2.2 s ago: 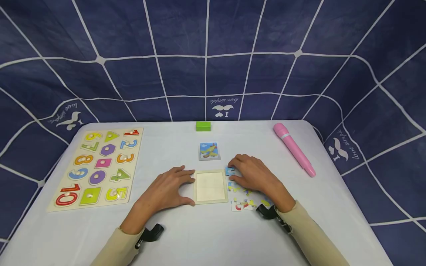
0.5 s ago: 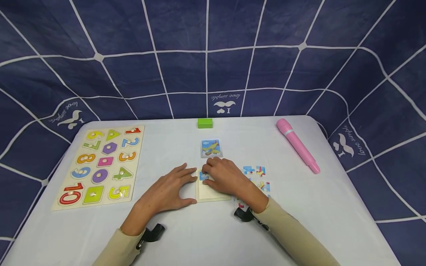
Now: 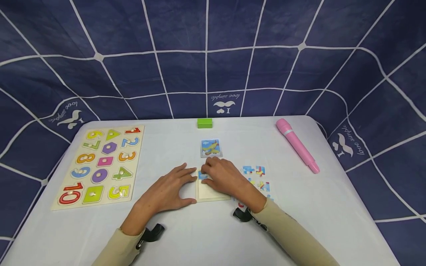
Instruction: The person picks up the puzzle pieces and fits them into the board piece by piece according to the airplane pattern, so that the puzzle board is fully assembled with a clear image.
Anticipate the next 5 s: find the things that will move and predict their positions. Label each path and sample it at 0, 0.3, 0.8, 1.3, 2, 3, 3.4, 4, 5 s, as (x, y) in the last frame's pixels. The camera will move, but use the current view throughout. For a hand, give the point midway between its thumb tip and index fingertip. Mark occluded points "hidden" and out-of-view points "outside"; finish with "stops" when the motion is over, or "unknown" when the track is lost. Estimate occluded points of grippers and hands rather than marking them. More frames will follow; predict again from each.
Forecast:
blue sky edge puzzle piece: (249, 170) (249, 170) (249, 170) (249, 170) (249, 170) (248, 170) (247, 169) (240, 168) (223, 169)
right hand: (199, 179) (200, 179) (208, 175) (221, 172) (238, 171) (248, 173) (246, 172) (240, 171) (222, 171)

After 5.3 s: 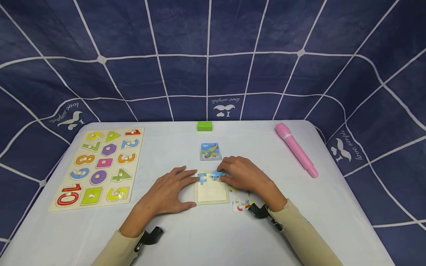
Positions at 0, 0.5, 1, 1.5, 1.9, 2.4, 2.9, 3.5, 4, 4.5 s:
right hand: (217, 177) (212, 179) (210, 180) (210, 181) (209, 181) (213, 178) (222, 177) (235, 175) (244, 175) (253, 175)

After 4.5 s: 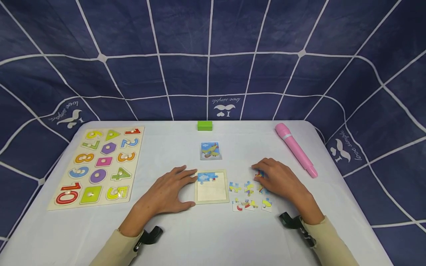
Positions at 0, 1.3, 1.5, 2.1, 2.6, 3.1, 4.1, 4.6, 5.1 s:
puzzle piece with red airplane tail: (260, 174) (258, 174) (255, 173) (244, 170) (234, 171) (225, 175) (221, 177) stops
right hand: (253, 175) (256, 177) (253, 176) (243, 173) (230, 173) (222, 177) (217, 182) (217, 182) (223, 180)

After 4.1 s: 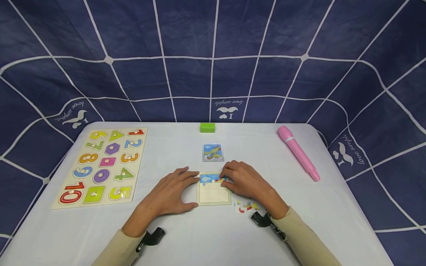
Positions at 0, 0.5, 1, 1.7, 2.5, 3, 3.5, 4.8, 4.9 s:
puzzle piece with yellow wing and sky: (236, 189) (236, 189) (236, 189) (236, 189) (236, 190) (236, 189) (230, 185) (208, 188) (207, 188)
right hand: (219, 184) (220, 184) (225, 182) (235, 187) (235, 193) (235, 191) (230, 187) (207, 191) (206, 192)

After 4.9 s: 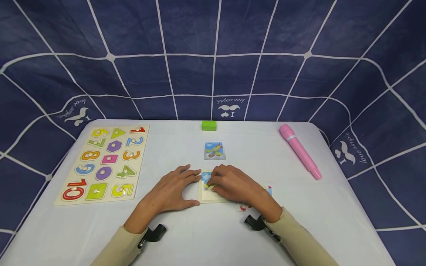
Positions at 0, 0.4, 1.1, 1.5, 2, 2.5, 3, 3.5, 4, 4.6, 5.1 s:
puzzle piece with yellow airplane body: hidden hidden hidden hidden hidden hidden hidden (253, 188) (253, 189) (249, 189) (243, 187)
right hand: (207, 190) (205, 190) (204, 190) (205, 188) (213, 186) (226, 184) (239, 188) (249, 192) (250, 193) (247, 193) (239, 191)

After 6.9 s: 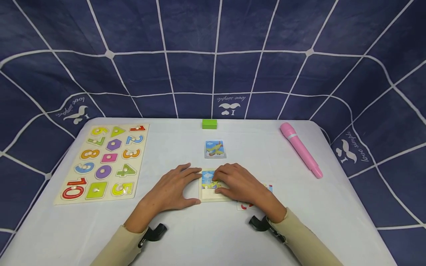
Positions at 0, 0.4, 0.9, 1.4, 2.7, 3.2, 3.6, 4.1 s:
right hand: (212, 189) (211, 190) (212, 190) (215, 186) (248, 184) (262, 189) (266, 192) (262, 191)

